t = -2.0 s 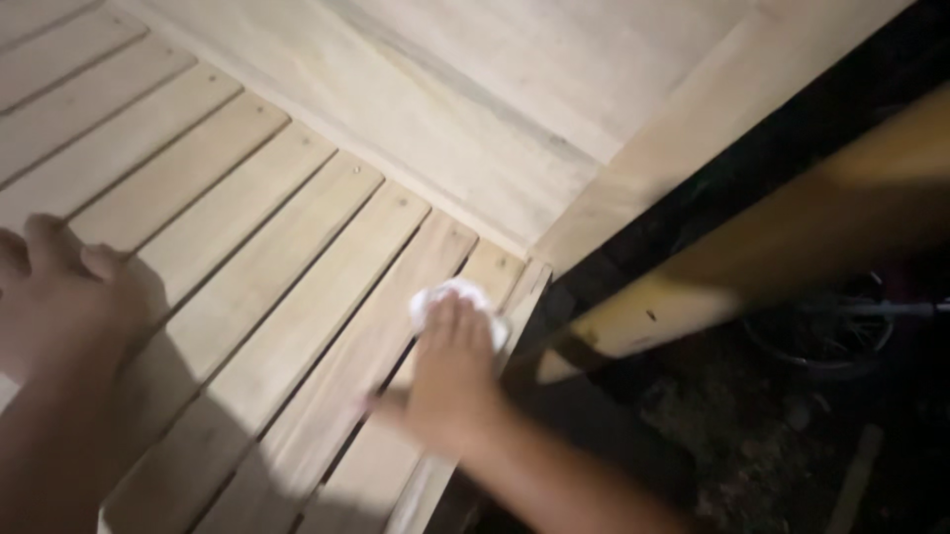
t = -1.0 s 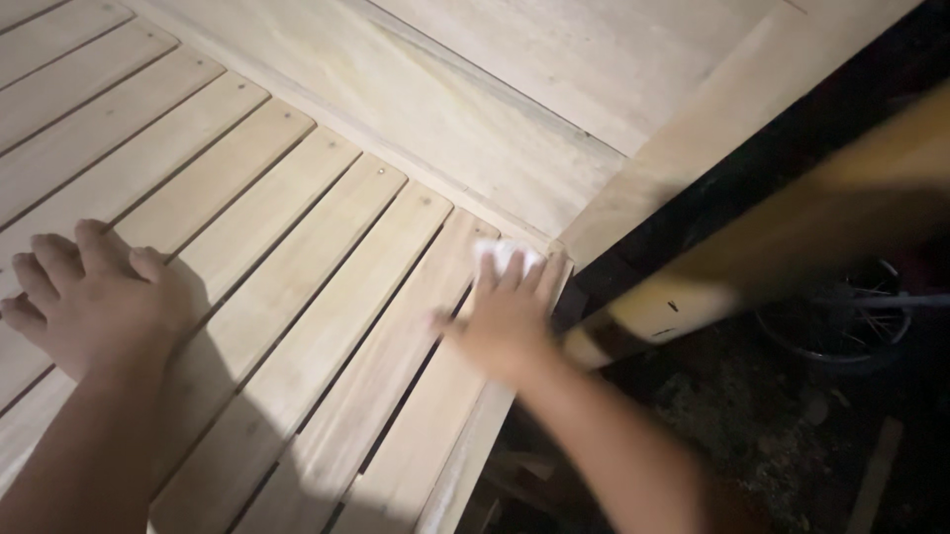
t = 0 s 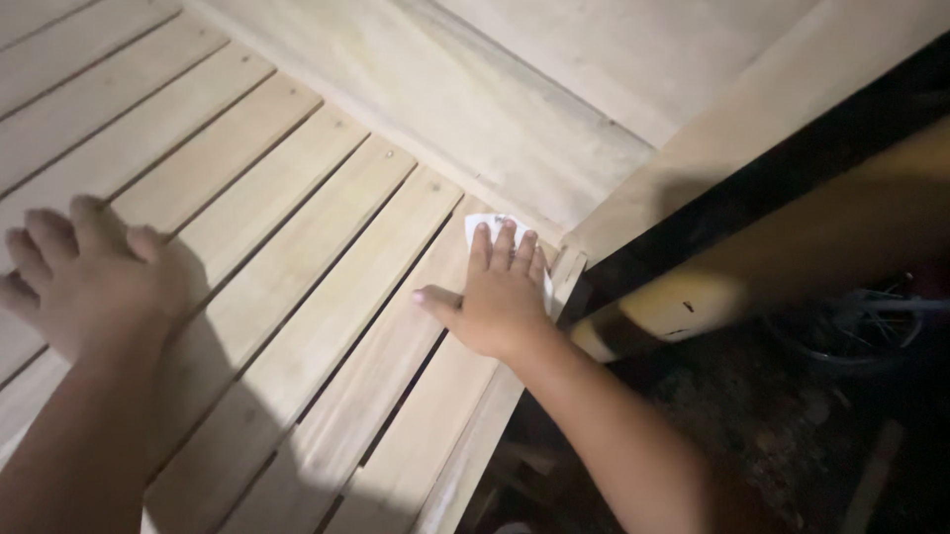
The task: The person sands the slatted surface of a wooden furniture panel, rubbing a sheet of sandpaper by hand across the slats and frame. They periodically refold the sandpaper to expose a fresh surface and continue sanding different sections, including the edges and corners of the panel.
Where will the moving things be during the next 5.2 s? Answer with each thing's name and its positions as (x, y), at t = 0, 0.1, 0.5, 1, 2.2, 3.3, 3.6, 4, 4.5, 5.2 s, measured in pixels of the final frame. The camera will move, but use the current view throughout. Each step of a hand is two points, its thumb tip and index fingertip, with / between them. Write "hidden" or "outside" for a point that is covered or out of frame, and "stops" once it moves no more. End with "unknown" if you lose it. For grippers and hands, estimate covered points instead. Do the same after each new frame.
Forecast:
white-backed orange sandpaper sheet: (505, 249) (502, 253) (423, 225) (462, 238) (433, 223) (238, 93) (294, 145) (268, 109) (354, 178) (303, 174)
right hand: (408, 293)/(485, 219) (400, 315)/(478, 231) (380, 297)/(393, 206) (451, 307)/(450, 223) (421, 293)/(423, 195) (213, 152)/(227, 64) (274, 225)/(272, 117) (244, 163)/(251, 71) (349, 251)/(338, 153) (280, 199)/(291, 142)

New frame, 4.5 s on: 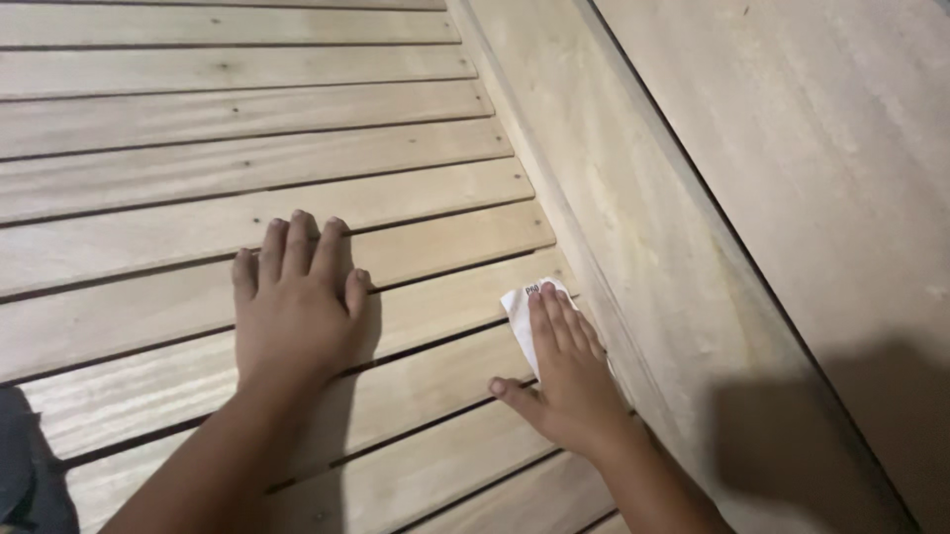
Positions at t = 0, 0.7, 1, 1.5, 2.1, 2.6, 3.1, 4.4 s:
white-backed orange sandpaper sheet: (539, 323) (496, 289) (499, 367) (451, 410) (460, 196) (457, 324) (499, 213) (376, 422)
left hand: (359, 277)/(329, 218) (351, 273)/(326, 219) (483, 337)/(487, 284) (486, 437)/(486, 366) (502, 201)/(496, 152) (485, 357)/(489, 295) (533, 219)/(522, 170) (385, 387)/(395, 331)
right hand: (492, 384)/(539, 293) (468, 302)/(502, 254) (580, 320)/(532, 294) (516, 327)/(531, 283) (520, 334)/(532, 291) (525, 333)/(536, 291) (536, 335)/(548, 286) (535, 329)/(549, 278)

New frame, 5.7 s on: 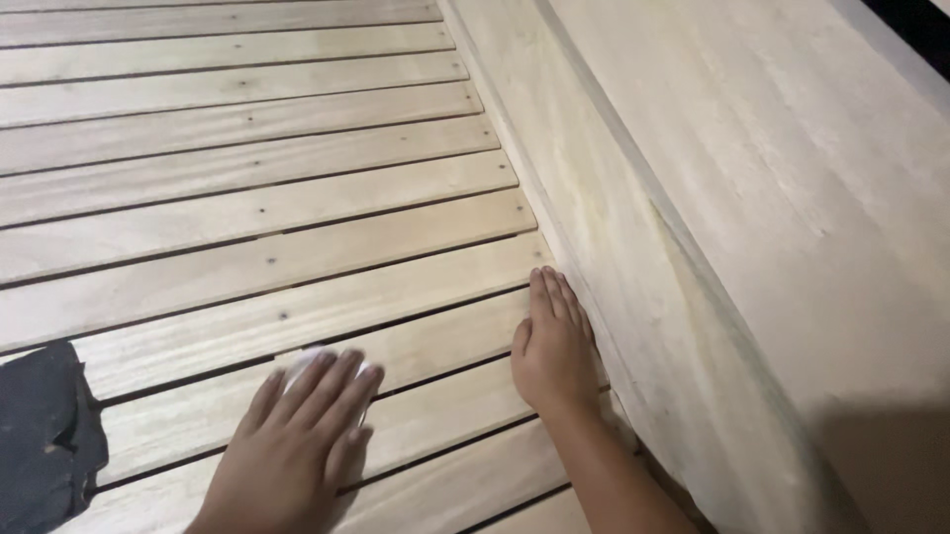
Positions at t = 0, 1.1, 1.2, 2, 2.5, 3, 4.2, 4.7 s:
white-backed orange sandpaper sheet: (319, 386) (303, 243) (307, 290) (287, 357) (286, 352) (319, 302) (299, 261) (320, 317)
left hand: (366, 425)/(374, 355) (341, 257)/(330, 209) (342, 307)/(321, 242) (325, 415)/(307, 331) (277, 343)/(227, 299) (347, 354)/(362, 301) (338, 289)/(317, 235) (352, 354)/(332, 294)

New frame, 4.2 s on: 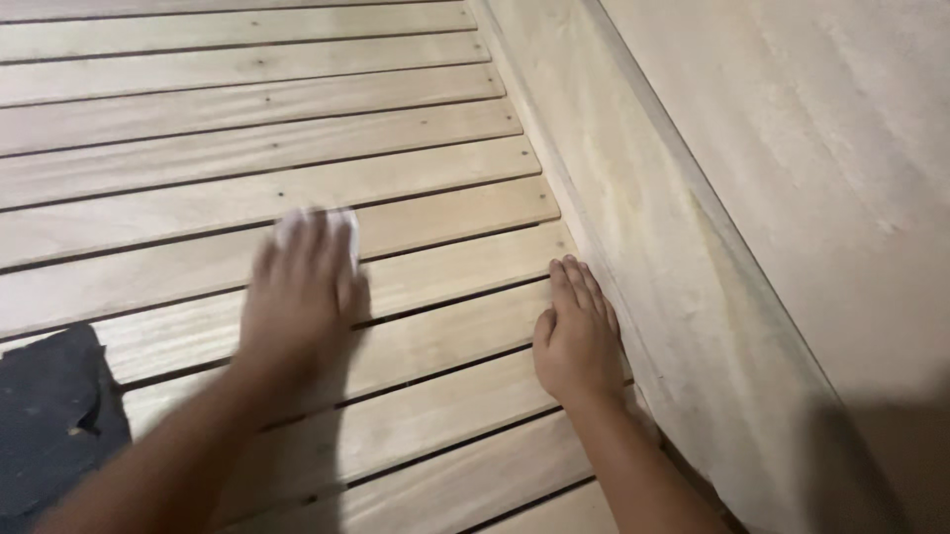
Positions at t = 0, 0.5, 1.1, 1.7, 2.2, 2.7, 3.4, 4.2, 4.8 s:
white-backed orange sandpaper sheet: (318, 246) (339, 304) (383, 333) (444, 303) (494, 153) (418, 453) (499, 250) (552, 427) (572, 387)
left hand: (357, 276)/(336, 220) (371, 341)/(351, 281) (416, 382)/(406, 315) (470, 358)/(465, 295) (536, 173)/(522, 127) (424, 529)/(446, 456) (535, 292)/(527, 235) (566, 495)/(590, 427) (558, 444)/(572, 385)
right hand: (553, 308)/(559, 263) (553, 307)/(557, 262) (550, 309)/(557, 264) (546, 309)/(554, 262) (545, 310)/(553, 264) (547, 297)/(559, 249) (618, 441)/(631, 383) (636, 427)/(662, 374) (616, 429)/(652, 372)

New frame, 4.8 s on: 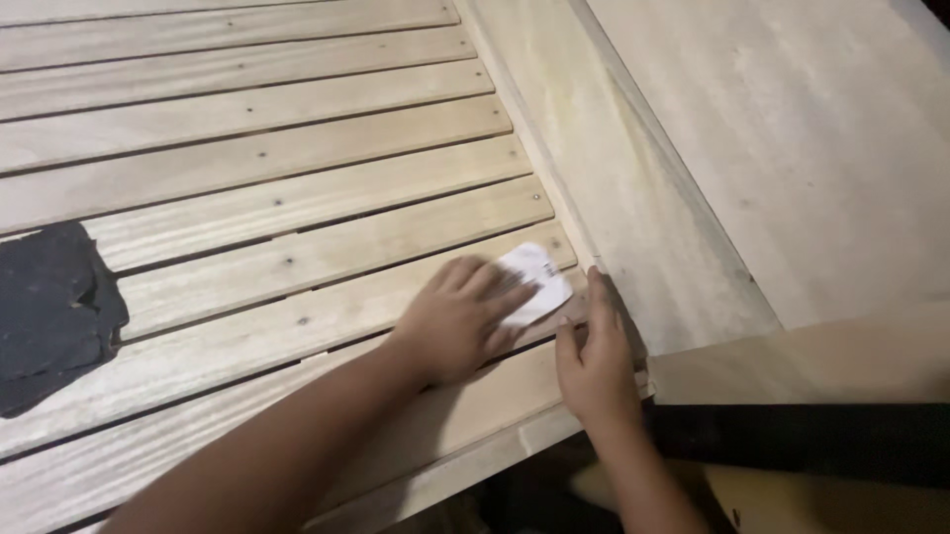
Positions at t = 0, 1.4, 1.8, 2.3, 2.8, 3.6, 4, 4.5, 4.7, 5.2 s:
white-backed orange sandpaper sheet: (525, 285) (308, 393) (337, 214) (340, 349) (337, 259) (314, 326) (336, 308) (295, 308) (328, 303) (315, 269)
worn black ragged sheet: (47, 314) (47, 314) (47, 314) (47, 314) (47, 314) outside outside stops
left hand: (514, 333)/(526, 285) (268, 449)/(303, 391) (315, 256)/(335, 216) (317, 389)/(332, 353) (246, 283)/(256, 288) outside outside (264, 295)/(286, 286) (271, 303)/(273, 275) (34, 303)/outside
right hand: (565, 320)/(595, 269) (436, 258)/(455, 215) (450, 263)/(464, 220) (458, 253)/(476, 214) (335, 267)/(330, 237) (347, 366)/(302, 301) (341, 328)/(360, 228) (300, 298)/(317, 262) (350, 318)/(382, 282) (301, 286)/(305, 231)

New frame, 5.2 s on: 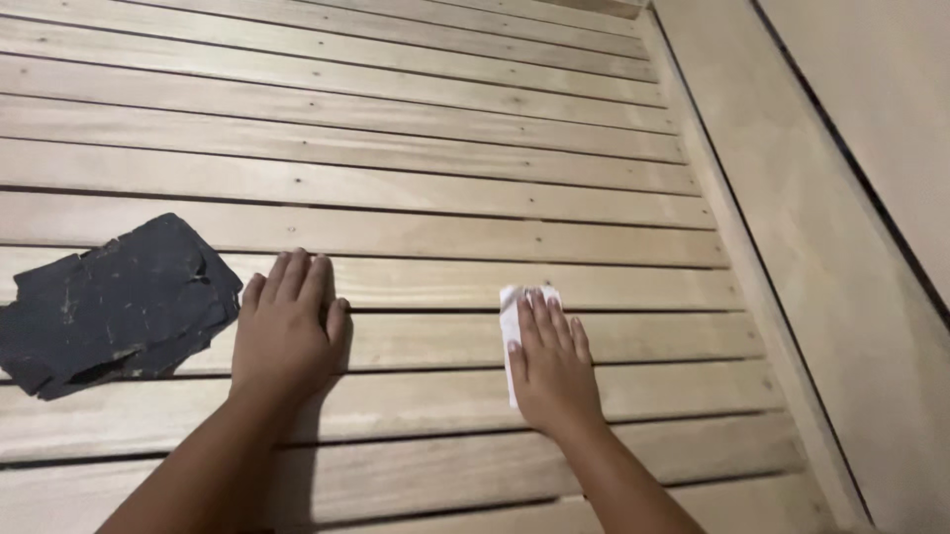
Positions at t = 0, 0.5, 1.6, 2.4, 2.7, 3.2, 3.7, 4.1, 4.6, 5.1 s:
white-backed orange sandpaper sheet: (528, 335) (491, 197) (418, 248) (341, 196) (338, 288) (416, 384) (349, 366) (557, 319) (393, 375) (368, 393)
left hand: (337, 306)/(313, 256) (342, 312)/(316, 259) (337, 302)/(323, 259) (276, 284)/(265, 245) (262, 280)/(267, 247) (199, 356)/(201, 317) (224, 379)/(209, 336) (227, 378)/(209, 334) (221, 382)/(206, 334) (231, 380)/(216, 334)
right hand: (513, 347)/(527, 300) (470, 199)/(475, 165) (397, 267)/(397, 223) (316, 220)/(314, 179) (325, 338)/(313, 281) (420, 430)/(407, 383) (338, 406)/(319, 362) (530, 336)/(535, 293) (390, 423)/(380, 379) (362, 448)/(342, 397)

